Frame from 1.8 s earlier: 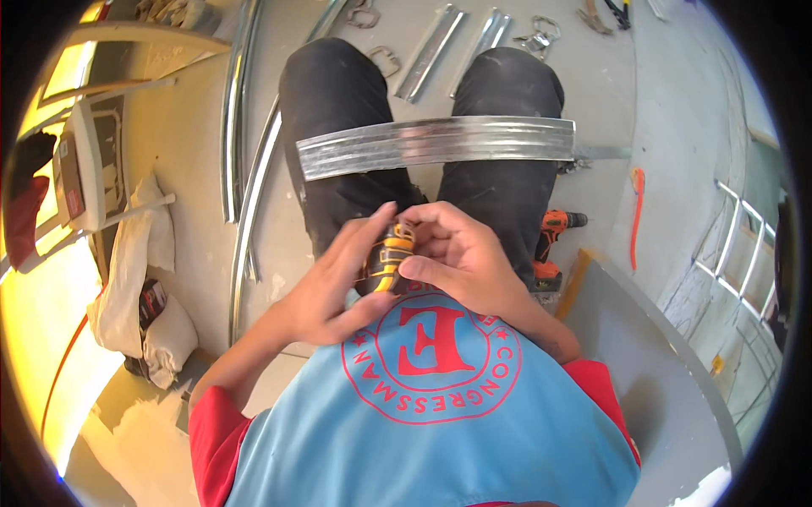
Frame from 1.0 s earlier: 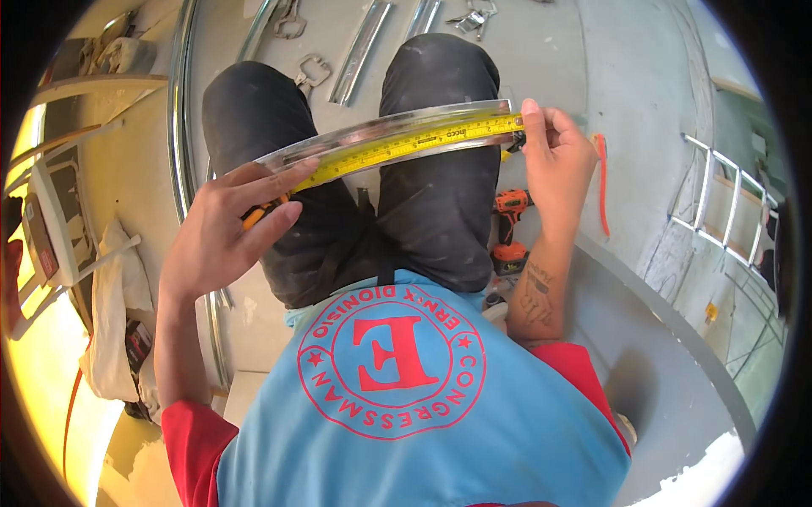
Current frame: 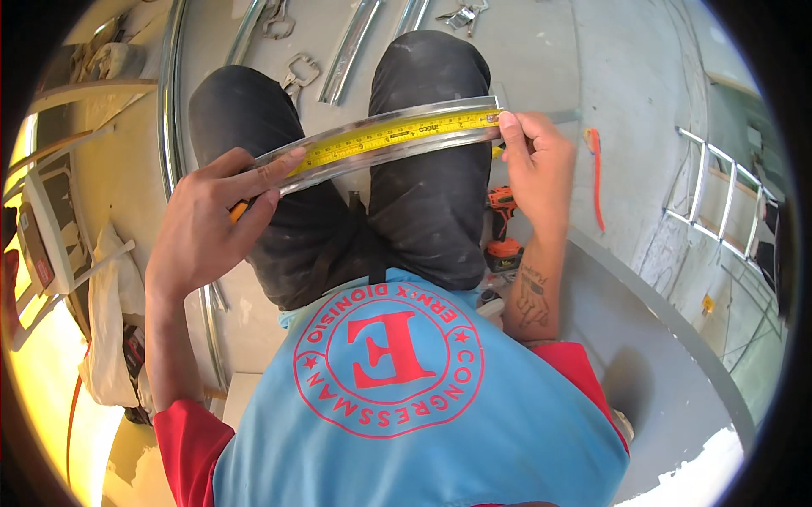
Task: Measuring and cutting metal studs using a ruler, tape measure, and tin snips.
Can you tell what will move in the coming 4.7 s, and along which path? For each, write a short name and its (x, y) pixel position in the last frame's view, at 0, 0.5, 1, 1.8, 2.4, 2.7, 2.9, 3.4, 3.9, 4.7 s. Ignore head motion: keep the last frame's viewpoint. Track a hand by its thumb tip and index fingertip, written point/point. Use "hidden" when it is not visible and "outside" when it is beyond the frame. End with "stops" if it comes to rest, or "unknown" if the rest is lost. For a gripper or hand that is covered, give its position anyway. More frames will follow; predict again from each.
yellow and black tape measure: (241, 208) (270, 193) (290, 199) (298, 194) (289, 192) (283, 194) (284, 199) (287, 196) stops
yellow pencil: hidden hidden hidden hidden (602, 170) (492, 131) (489, 129) (495, 121) stops
left hand: (262, 194)/(293, 148) (291, 180)/(321, 137) (308, 186)/(325, 146) (305, 185)/(319, 142) stops
right hand: (502, 112)/(499, 120) (495, 123)/(494, 112) (494, 124)/(495, 110) (445, 124)/(456, 131) (550, 135)/(558, 122) (445, 115)/(439, 106) (449, 112)/(437, 103) (449, 108)/(441, 106) (445, 109)/(435, 107) (436, 109)/(432, 108)

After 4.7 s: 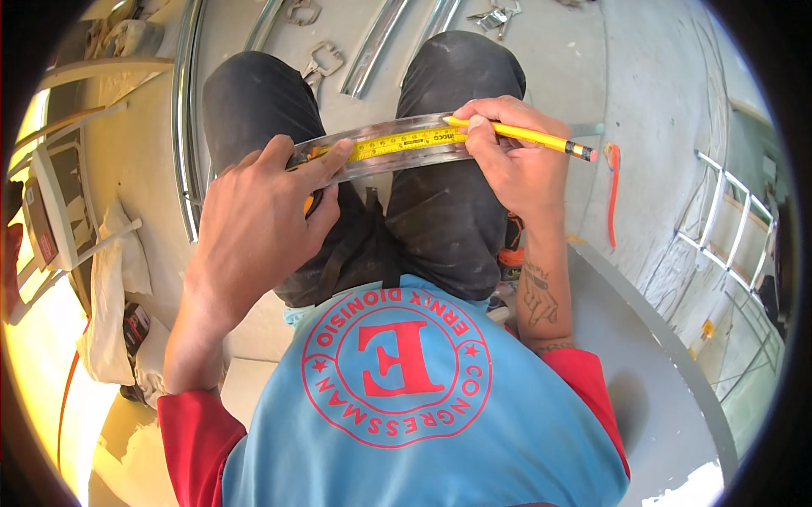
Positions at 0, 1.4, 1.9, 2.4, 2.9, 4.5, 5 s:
yellow and black tape measure: (312, 202) (300, 274) (317, 287) stops
short ribbed metal stud piece: (396, 143) (368, 145) (368, 145) (368, 145) (367, 147) (367, 137) (370, 138)
yellow pencil: (523, 134) (538, 117) (606, 111) (617, 245) (504, 154) (491, 156) (493, 156)
steel try square ruler: (584, 129) (564, 127) (599, 107) (594, 118) (397, 63) (381, 74) (394, 76)
left hand: (319, 186)/(344, 143) (323, 288)/(321, 231) (388, 264)/(379, 196) (641, 249)/(600, 32) (407, 190)/(431, 131) (403, 201)/(422, 120) (404, 199)/(424, 116)
right hand: (468, 118)/(463, 117) (520, 109)/(533, 119) (593, 99)/(602, 107) (615, 250)/(605, 171) (475, 159)/(486, 108) (486, 147)/(467, 99) (482, 149)/(469, 100)

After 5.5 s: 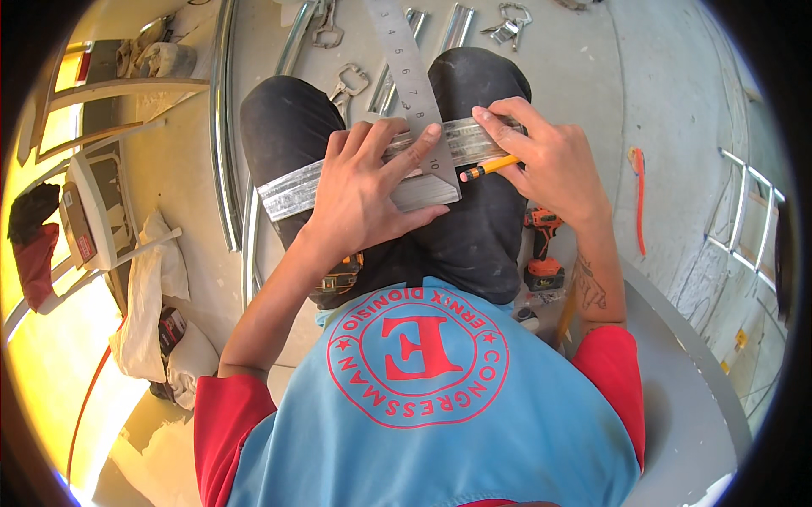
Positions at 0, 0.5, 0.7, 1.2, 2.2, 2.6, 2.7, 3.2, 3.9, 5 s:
yellow pencil: (504, 162) (503, 161) (503, 162) (501, 167) (495, 180) (492, 181) (490, 180) (486, 195) (484, 202) (632, 221)
steel try square ruler: (414, 95) (414, 96) (414, 96) (415, 96) (416, 96) (415, 96) (416, 96) (416, 96) (414, 96) (676, 150)
left hand: (429, 205)/(440, 125) (430, 205)/(440, 126) (431, 207)/(440, 124) (429, 203)/(441, 124) (428, 202)/(444, 126) (430, 201)/(444, 126) (431, 200)/(444, 126) (427, 200)/(444, 127) (426, 200)/(441, 127) (353, 210)/(341, 135)

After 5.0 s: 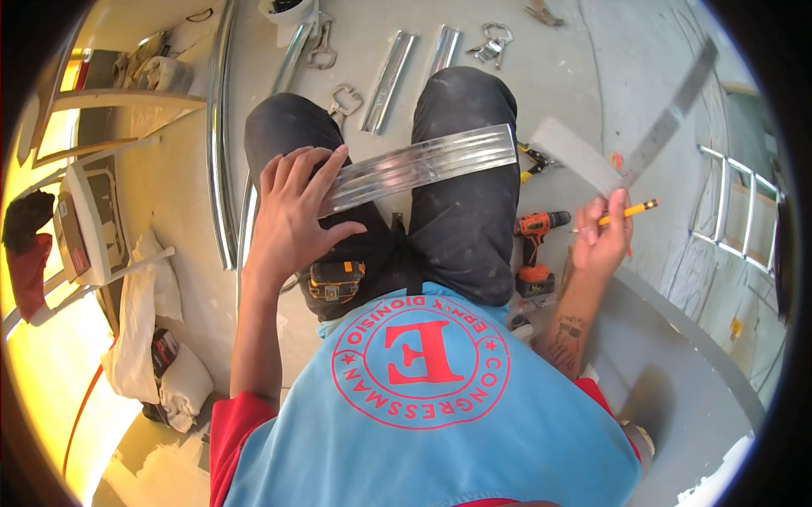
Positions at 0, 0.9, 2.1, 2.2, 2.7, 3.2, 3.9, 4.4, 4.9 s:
yellow and black tape measure: (334, 280) (349, 284) (389, 291) (395, 286) (290, 276) (252, 257) (254, 259) (290, 285) (344, 299)
yellow pencil: (615, 217) (553, 216) (448, 255) (463, 253) (570, 189) (510, 194) (513, 191) (579, 201) (466, 265)
steel try square ruler: (650, 146) (580, 181) (552, 180) stops
left hand: (355, 220)/(345, 147) (361, 290)/(361, 233) (399, 317)/(399, 246) (408, 309)/(403, 244) (301, 304)/(316, 250) (256, 286)/(288, 224) (263, 287)/(291, 225) (298, 313)/(320, 234) (351, 323)/(359, 242)
right hand: (623, 191)/(609, 201) (564, 193)/(551, 201) (415, 273)/(418, 251) (414, 277)/(419, 252) (516, 190)/(523, 179) (475, 186)/(485, 171) (478, 186)/(489, 175) (543, 205)/(545, 186) (431, 283)/(442, 259)

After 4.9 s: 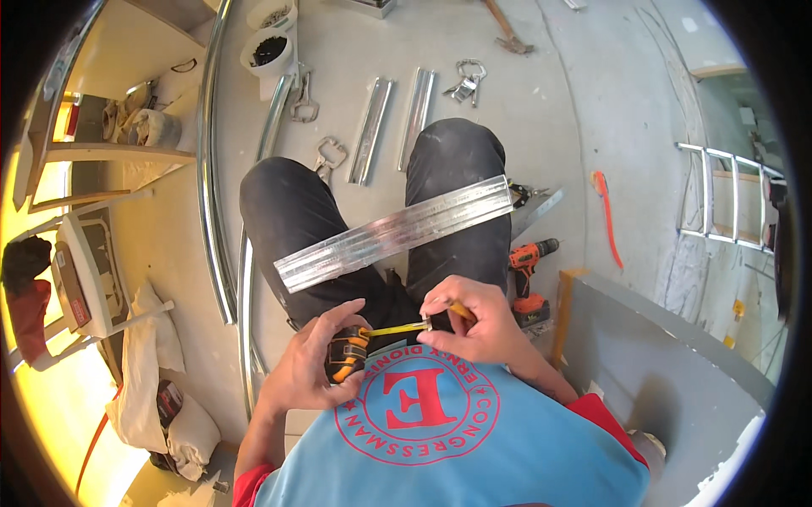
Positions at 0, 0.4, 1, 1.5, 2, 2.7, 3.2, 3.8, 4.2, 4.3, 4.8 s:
yellow and black tape measure: (346, 354) (338, 339) (340, 341) (340, 341) (340, 341) (340, 341) (340, 341) (349, 340) (347, 334) (351, 336) (343, 338)
yellow pencil: (459, 311) (448, 292) (436, 272) (446, 263) (444, 255) (442, 259) (443, 271) (445, 264) (434, 267) (432, 269) (441, 266)
left hand: (356, 374)/(356, 298) (354, 356)/(341, 291) (358, 312)/(355, 273) (384, 251)/(376, 192) (376, 253)/(376, 196) (380, 257)/(368, 182) (337, 318)/(317, 280) (372, 331)/(363, 304) (367, 341)/(361, 298) (364, 343)/(362, 299) (354, 339)/(355, 298)
right hand: (427, 330)/(436, 307) (424, 318)/(430, 291) (418, 287)/(419, 267) (427, 273)/(427, 260) (428, 264)/(424, 255) (426, 269)/(426, 259) (428, 277)/(426, 268) (429, 271)/(428, 265) (424, 272)/(423, 264) (423, 274)/(422, 265) (427, 276)/(432, 268)

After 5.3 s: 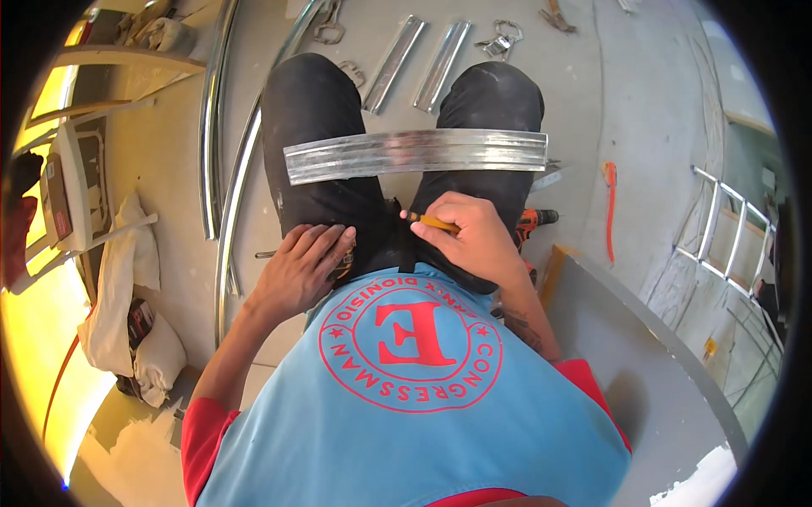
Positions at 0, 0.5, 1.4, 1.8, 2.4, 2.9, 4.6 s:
yellow and black tape measure: (334, 264) (346, 251) (376, 248) (293, 210) (264, 199) stops
yellow pencil: (434, 222) (436, 222) (428, 216) (607, 172) (562, 154) (560, 152) (556, 147)
left hand: (327, 276)/(354, 225) (338, 285)/(352, 207) (385, 267)/(383, 207) (284, 245)/(297, 192) (263, 221)/(293, 167) (267, 215)/(296, 163) (280, 204)/(300, 157)
right hand: (416, 226)/(429, 221) (419, 229)/(424, 202) (402, 240)/(418, 229) (570, 166)/(568, 156) (544, 140)/(540, 144) (536, 140)/(539, 139) (531, 135)/(532, 146)

